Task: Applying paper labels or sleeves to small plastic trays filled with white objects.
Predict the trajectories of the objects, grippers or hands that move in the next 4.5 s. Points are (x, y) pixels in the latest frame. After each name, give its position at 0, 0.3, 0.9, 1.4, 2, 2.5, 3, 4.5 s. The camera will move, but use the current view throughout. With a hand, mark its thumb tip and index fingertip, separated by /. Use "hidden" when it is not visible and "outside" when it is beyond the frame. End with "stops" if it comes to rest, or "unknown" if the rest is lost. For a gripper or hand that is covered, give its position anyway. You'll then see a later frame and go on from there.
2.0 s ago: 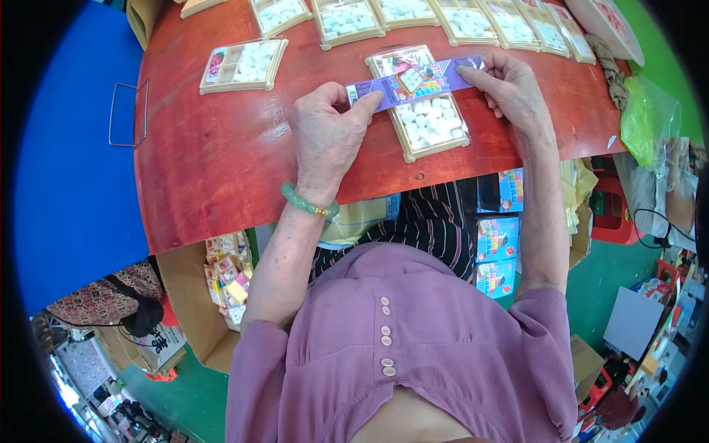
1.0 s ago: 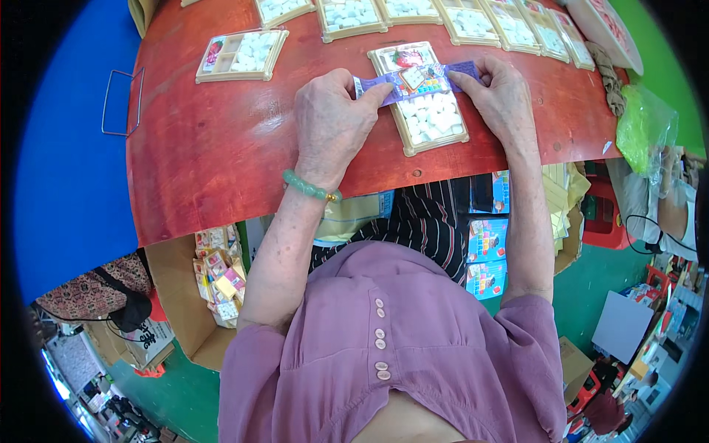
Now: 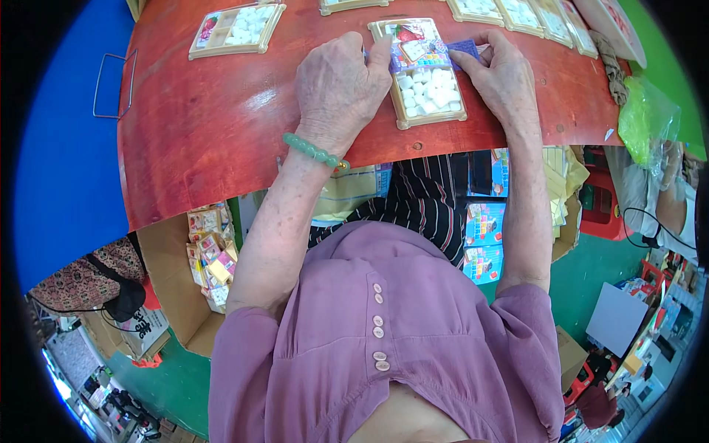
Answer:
beige plastic tray of white candies: (418, 72) (418, 72) (418, 72) (418, 72) (415, 72) (400, 86) (368, 78) (358, 123)
purple printed label strip: (419, 55) (420, 54) (413, 55) (418, 54) (419, 56) (398, 69) (359, 62) (350, 131)
left hand: (383, 50)/(358, 66) (400, 60)/(359, 59) (401, 61)/(366, 54) (400, 65)/(367, 56) (412, 62)/(362, 66) (381, 76)/(352, 70) (353, 95)/(324, 105) (337, 154)/(313, 132)

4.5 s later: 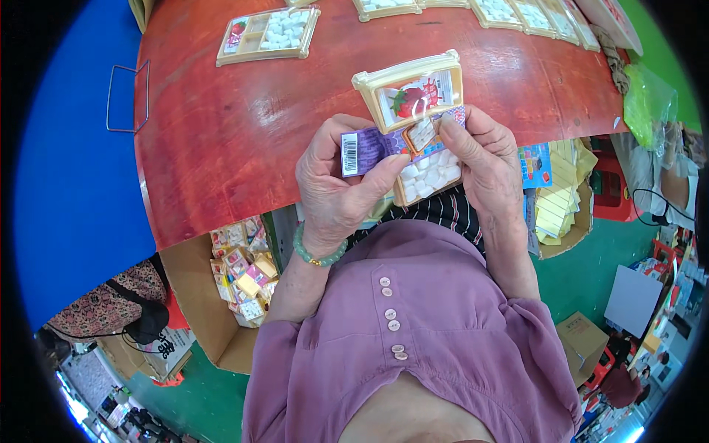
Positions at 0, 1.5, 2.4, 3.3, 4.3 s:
beige plastic tray of white candies: (415, 128) (450, 138) (473, 231) (478, 242) (483, 242)
purple printed label strip: (412, 136) (444, 153) (467, 218) (467, 232) (475, 226)
left hand: (402, 158)/(377, 138) (411, 171)/(416, 146) (438, 229)/(461, 208) (454, 243)/(463, 220) (450, 251)/(465, 234)
right hand: (447, 123)/(429, 108) (465, 146)/(457, 123) (471, 227)/(490, 203) (484, 251)/(481, 221) (473, 244)/(483, 219)

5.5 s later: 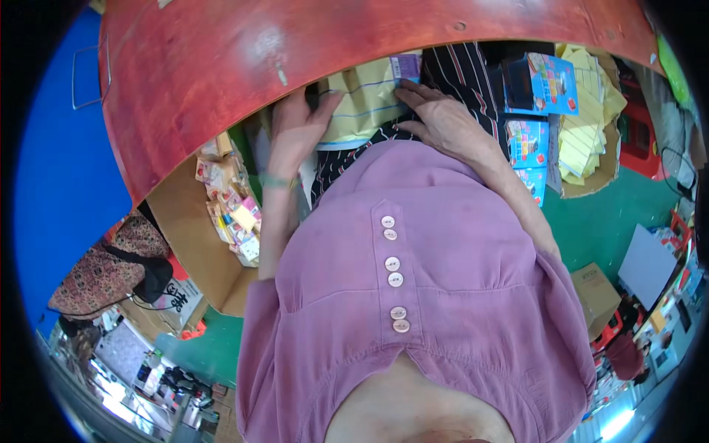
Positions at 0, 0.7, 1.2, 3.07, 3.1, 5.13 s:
purple printed label strip: (407, 68) (407, 68) (405, 66) (413, 63) (413, 63) (502, 85)
yellow label backing sheet: (360, 102) (359, 119) (363, 119) (381, 127) (380, 127) (360, 115)
left hand: (342, 96)/(317, 73) (381, 75)/(370, 44) (369, 74)/(358, 46) (395, 80)/(390, 61) (395, 80)/(389, 62) (363, 73)/(347, 48)
right hand: (406, 124)/(403, 88) (400, 134)/(393, 102) (404, 103)/(400, 85) (404, 82)/(397, 75) (404, 82)/(397, 75) (545, 107)/(534, 102)

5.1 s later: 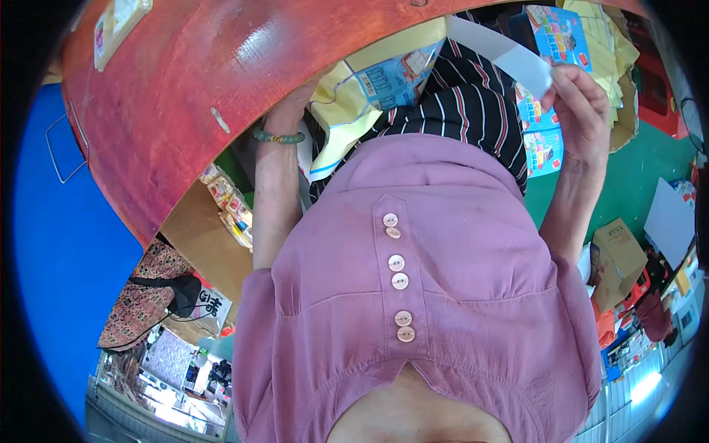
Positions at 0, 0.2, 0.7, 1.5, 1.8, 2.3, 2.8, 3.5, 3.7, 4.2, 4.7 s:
beige plastic tray of white candies: (120, 25) (120, 25) (120, 25) (120, 25) (120, 25) (120, 25) (120, 25) (120, 25) (120, 25) (134, 30) (153, 51)
purple printed label strip: (501, 51) (545, 57) (587, 66) (473, 99) (396, 124) (317, 177) (301, 179) hidden hidden hidden outside
yellow label backing sheet: (346, 105) (343, 105) (334, 105) (309, 127) stops
left hand: (338, 61)/(314, 36) (334, 61)/(312, 38) (305, 52)/(288, 38) (428, 147)/(420, 111) (415, 174)/(391, 125) (266, 192)/(265, 182) (209, 224)/(214, 213) unknown
right hand: (556, 73)/(543, 67) (611, 106)/(601, 98) (631, 119)/(623, 105) (516, 111)/(508, 114) (404, 128)/(409, 135) (441, 100)/(433, 91) (393, 130)/(386, 118) unknown

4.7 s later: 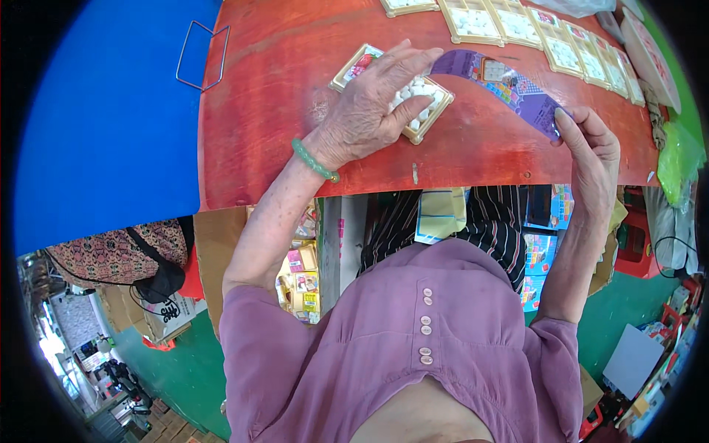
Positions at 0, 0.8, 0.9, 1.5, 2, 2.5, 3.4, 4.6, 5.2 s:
purple printed label strip: (501, 80) (377, 78) (376, 80) (378, 82) (379, 84) (381, 84) (381, 78) (382, 79) (388, 82)
left hand: (428, 103)/(438, 58) (338, 108)/(331, 111) (342, 109)/(335, 114) (351, 114)/(339, 121) (356, 118)/(341, 121) (356, 120)/(346, 122) (372, 98)/(343, 110) (375, 97)/(347, 100) (380, 99)/(350, 100)
right hand: (560, 118)/(555, 115) (411, 51)/(424, 49) (408, 51)/(422, 49) (403, 54)/(416, 50) (402, 54)/(415, 50) (402, 59)/(414, 53) (402, 56)/(413, 48) (379, 78)/(413, 26) (390, 73)/(406, 59)

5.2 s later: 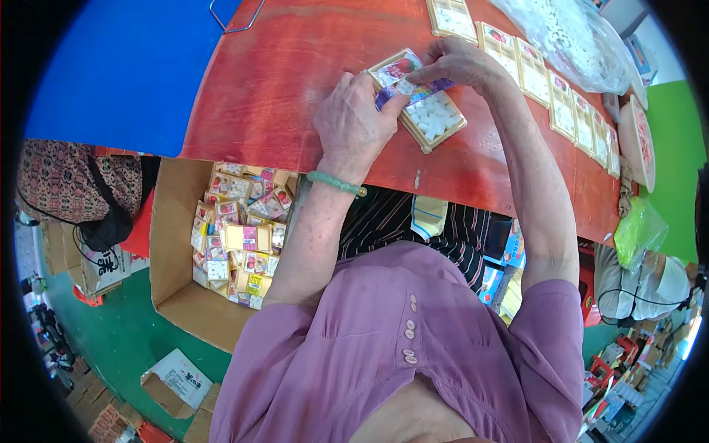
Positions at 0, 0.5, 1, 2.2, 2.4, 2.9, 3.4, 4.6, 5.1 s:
beige plastic tray of white candies: (417, 100) (416, 100) (413, 99) (416, 97) (424, 101) (440, 120) (468, 174) (479, 192) (478, 177)
purple printed label strip: (411, 90) (415, 88) (413, 83) (413, 83) (420, 86) (429, 109) (460, 168) (461, 191) (458, 184)
left hand: (401, 103)/(373, 94) (403, 102)/(374, 91) (406, 104)/(376, 92) (404, 103)/(373, 95) (405, 104)/(372, 103) (390, 111)/(374, 115) (426, 154)/(422, 155) (442, 195)/(413, 182) (445, 193)/(415, 186)
right hand: (414, 82)/(431, 75) (410, 74)/(421, 67) (415, 69)/(422, 70) (421, 69)/(428, 64) (427, 80)/(421, 65) (447, 106)/(442, 82) (482, 166)/(473, 126) (483, 196)/(484, 157) (479, 185)/(501, 173)

